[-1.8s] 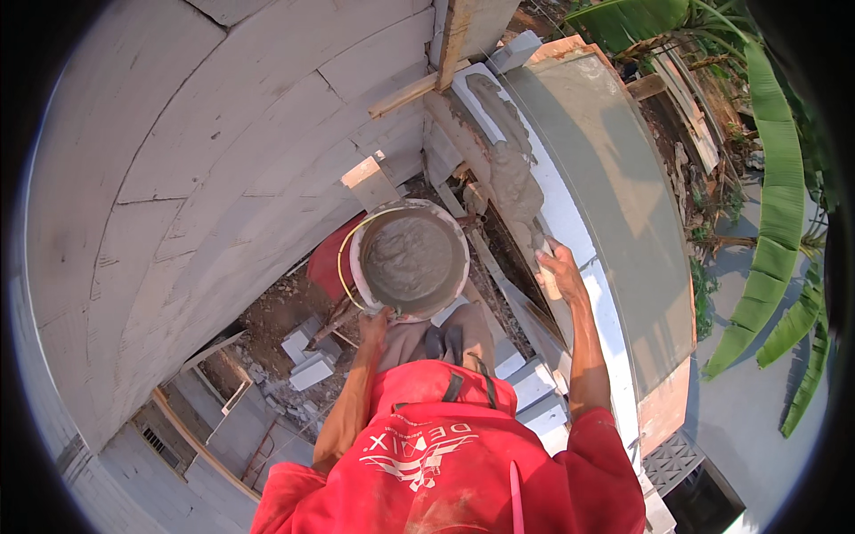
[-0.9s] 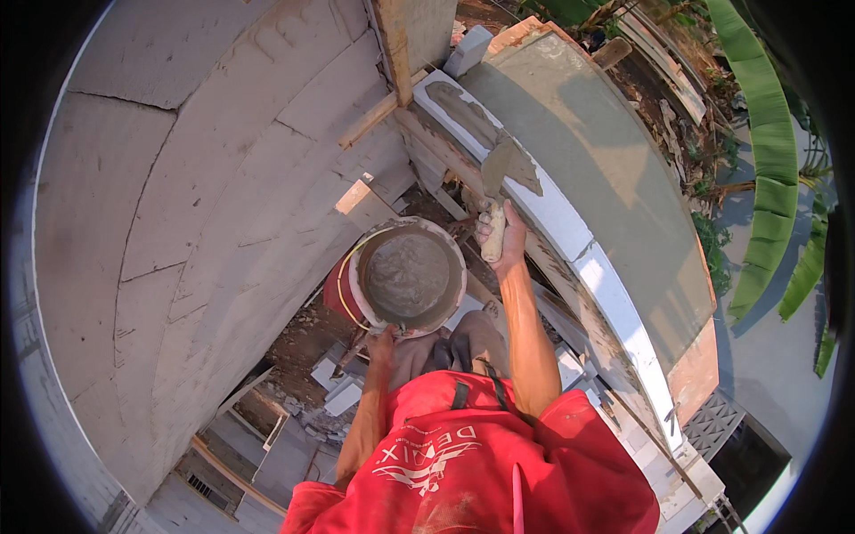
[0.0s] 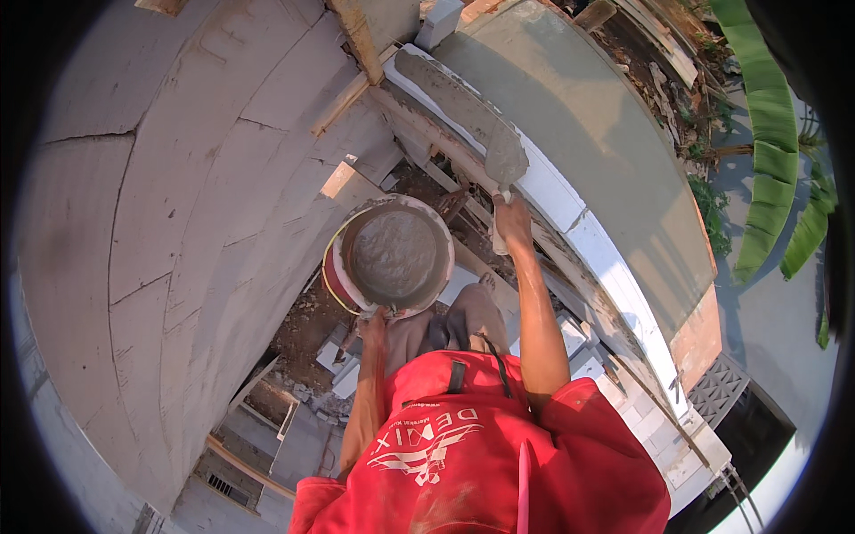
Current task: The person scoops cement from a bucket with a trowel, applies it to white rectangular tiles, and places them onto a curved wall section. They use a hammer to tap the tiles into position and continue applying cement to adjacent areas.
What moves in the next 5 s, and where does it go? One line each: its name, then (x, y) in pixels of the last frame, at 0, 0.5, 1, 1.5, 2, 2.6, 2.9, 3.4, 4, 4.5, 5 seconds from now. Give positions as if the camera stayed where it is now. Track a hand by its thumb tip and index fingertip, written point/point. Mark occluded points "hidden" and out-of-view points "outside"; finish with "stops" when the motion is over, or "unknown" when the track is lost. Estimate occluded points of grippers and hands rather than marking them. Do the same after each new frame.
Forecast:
cement bucket with yellow handle: (393, 256) (405, 257) (424, 257) (427, 259) (466, 277) (511, 313) (516, 306) (484, 294) (423, 290) (419, 291) (429, 283)
cement trowel: (505, 171) (556, 253) (423, 276) (444, 277) (474, 301) (504, 325) (505, 316) (482, 305) (458, 308) (436, 292) (445, 300)
left hand: (385, 307)/(378, 302) (393, 305)/(392, 302) (406, 305)/(403, 305) (405, 308)/(403, 305) (441, 300)/(439, 293) (493, 312)/(492, 303) (502, 306)/(500, 298) (460, 301)/(458, 289) (394, 301)/(393, 297) (391, 304)/(390, 298) (399, 285)/(392, 277)
right hand: (495, 190)/(499, 204) (551, 279)/(548, 285) (446, 299)/(450, 285) (470, 313)/(472, 289) (476, 340)/(483, 332) (492, 345)/(495, 345) (492, 338)/(499, 334) (476, 329)/(481, 326) (454, 329)/(456, 327) (427, 311)/(428, 308) (440, 331)/(444, 317)

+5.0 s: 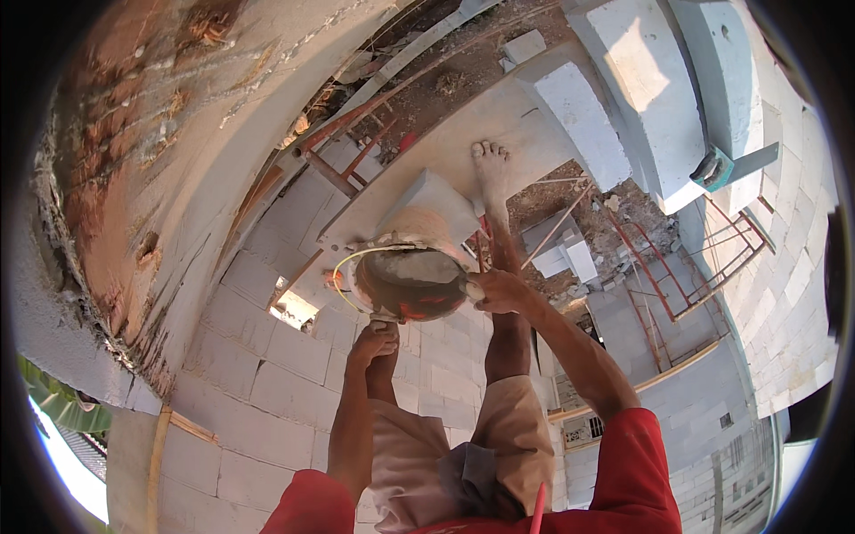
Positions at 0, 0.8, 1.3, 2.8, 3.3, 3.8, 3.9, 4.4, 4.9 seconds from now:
cement trowel: (434, 271) hidden hidden (445, 282) (445, 281) (447, 306) (430, 318) (391, 371) (379, 347)
white rectangular block: (577, 124) (569, 128) (553, 125) (319, 418) (303, 384) (305, 359) (313, 361) (341, 367) (338, 365)
left hand: (388, 331)/(384, 323) (589, 96)/(538, 126) (564, 113)/(519, 122) (270, 459)/(275, 426) (294, 437)/(261, 406) (320, 417)/(267, 384) (326, 422)/(270, 385) (345, 428)/(289, 386) (346, 427)/(281, 385)
right hand: (476, 307)/(465, 280) (416, 317)/(413, 308) (399, 313)/(401, 308) (494, 312)/(481, 287) (500, 320)/(491, 282) (511, 358)/(513, 321) (496, 365)/(501, 334) (486, 386)/(471, 375) (451, 384)/(448, 370)

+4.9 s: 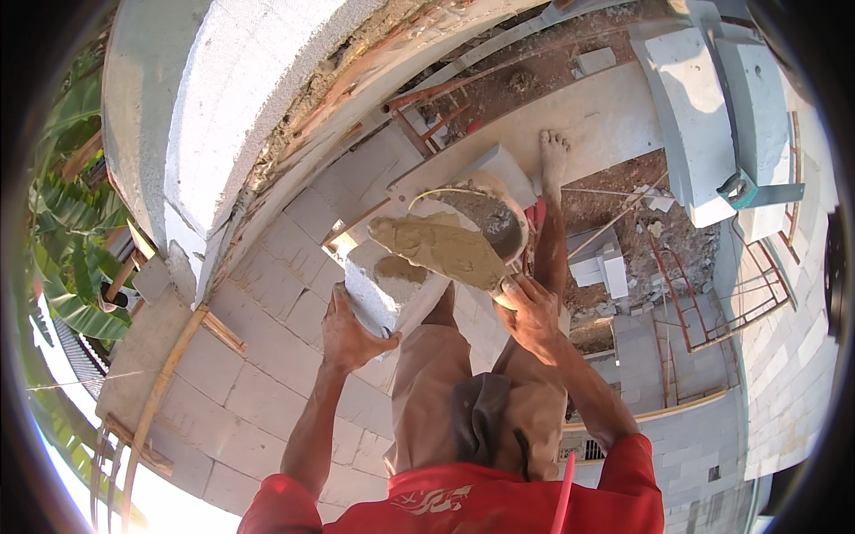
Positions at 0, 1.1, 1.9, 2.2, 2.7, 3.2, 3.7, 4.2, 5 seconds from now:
cement trowel: (452, 254) (495, 278) (414, 273) (526, 321) (501, 226) (510, 228) stops
white rectangular block: (405, 274) (409, 273) (402, 266) (390, 264) (368, 299) (405, 326) (410, 399) (140, 433) (158, 352)
left hand: (396, 333)/(347, 283) (408, 337)/(360, 297) (406, 332)/(356, 293) (398, 327)/(346, 293) (381, 346)/(337, 317) (374, 384)/(360, 336) (389, 421)/(387, 349) (336, 374)/(335, 348) (221, 300)/(234, 283)
right hand: (500, 306)/(503, 287) (540, 352)/(547, 322) (492, 323)/(471, 348) (551, 354)/(550, 362) (497, 271)/(501, 239) (448, 314)/(434, 251) (474, 460)/(477, 337) (175, 533)/(79, 463) (159, 342)/(127, 320)

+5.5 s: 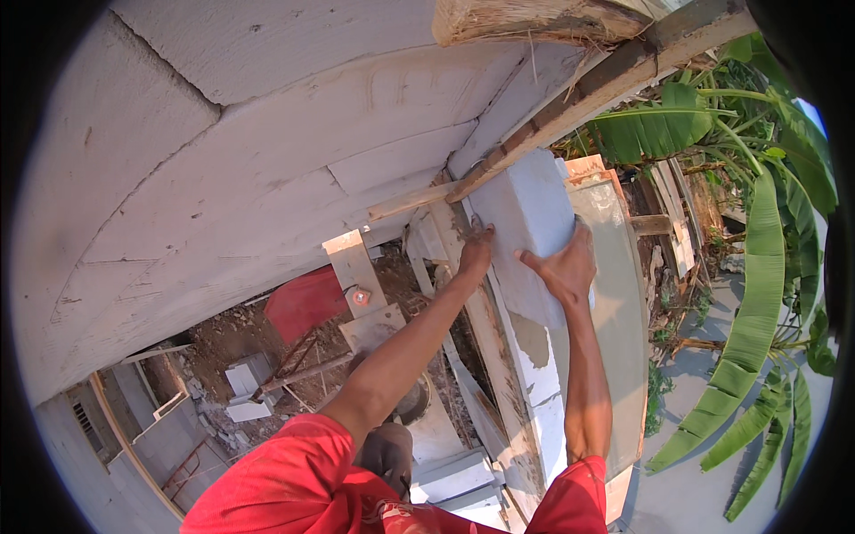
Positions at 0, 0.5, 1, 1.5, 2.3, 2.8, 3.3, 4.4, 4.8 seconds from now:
left hand: (490, 224)/(474, 219) (487, 222)/(473, 217) (488, 220)/(473, 214) (486, 218)/(470, 211) (495, 174)/(483, 152) (495, 175)/(480, 153) (503, 170)/(486, 146) (487, 175)/(472, 156) (485, 175)/(469, 152)
right hand: (523, 253)/(572, 224) (517, 251)/(570, 220) (552, 235)/(575, 211) (548, 231)/(573, 205) (513, 186)/(516, 171) (510, 176)/(517, 164) (518, 164)/(516, 163) (506, 160)/(508, 158) (505, 164)/(505, 151)

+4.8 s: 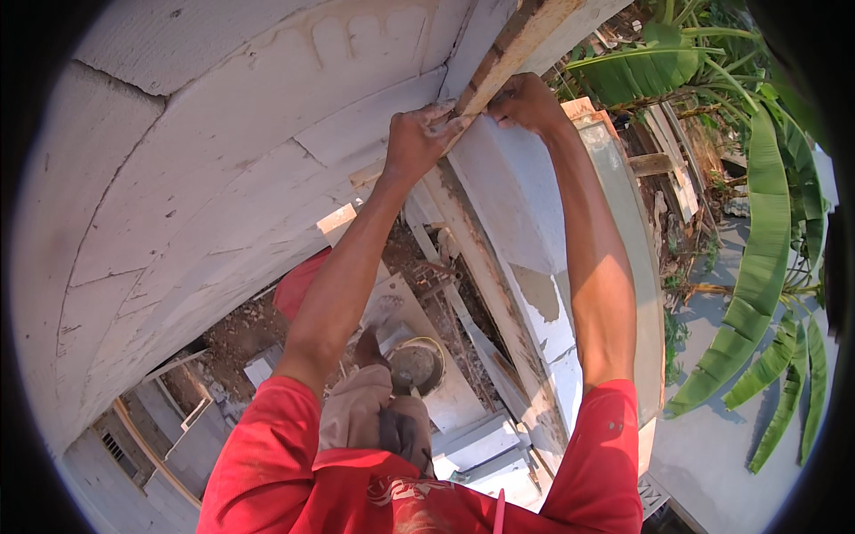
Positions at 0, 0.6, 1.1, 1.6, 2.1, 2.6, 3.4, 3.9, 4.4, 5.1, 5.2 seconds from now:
white rectangular block: (509, 194) (509, 194) (509, 194) (509, 194) (522, 183) (526, 182) (529, 189) (530, 207) stops
left hand: (465, 123)/(445, 103) (464, 124)/(445, 106) (465, 123)/(450, 105) (503, 219)/(538, 186) (497, 204)/(545, 184) (498, 204)/(548, 184) (484, 184)/(541, 171) (487, 137)/(503, 107) (585, 313)/(592, 284) (605, 336)/(609, 314) (579, 364)/(580, 343)
right hand: (485, 110)/(485, 98) (484, 110)/(486, 97) (488, 109)/(489, 96) (578, 241)/(595, 224) (498, 268)/(549, 249) (504, 256)/(539, 227) (499, 259)/(559, 238) (443, 431)/(452, 425) (426, 450)/(430, 449) (422, 467)/(423, 470) (434, 469)/(433, 472)

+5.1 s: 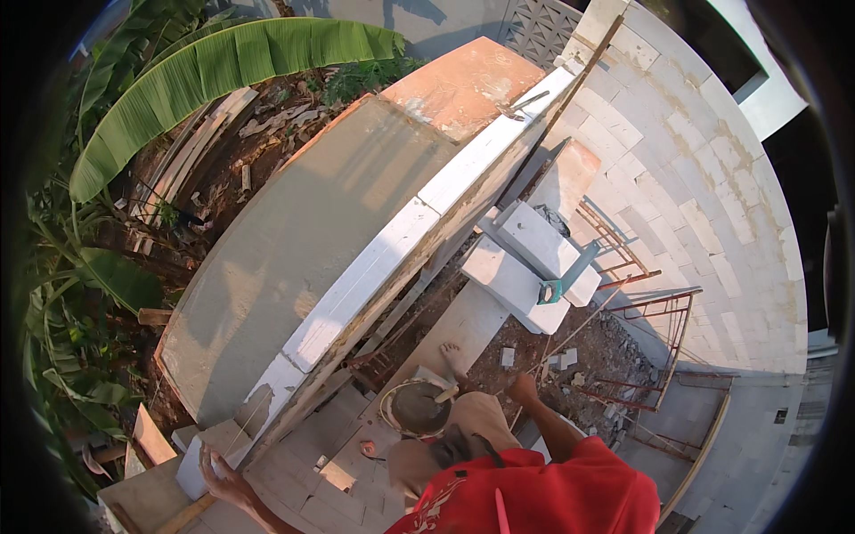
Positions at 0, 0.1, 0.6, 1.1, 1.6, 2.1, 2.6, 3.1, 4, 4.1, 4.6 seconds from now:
claw hammer: (524, 105) (524, 105) (524, 105) (524, 105) (525, 107) (514, 177) (456, 364) (327, 439) (251, 451) (262, 441) (253, 447)
left hand: (214, 451)/(207, 445) (239, 455)/(233, 451) (412, 291)/(391, 268) (417, 282)/(389, 259) (418, 283)/(391, 260) (424, 288)/(395, 267) (282, 488)/(272, 488) (188, 440)/(185, 441) (191, 442)/(197, 447) stops
right hand: (507, 389)/(515, 383) (508, 377)/(516, 371) (523, 254)/(529, 256) (516, 127)/(526, 119) (504, 116)/(517, 107) (502, 165)/(506, 161) (444, 364)/(442, 353) (353, 420)/(359, 429) (284, 432)/(289, 446) (301, 408)/(296, 423) (292, 418)/(289, 435)

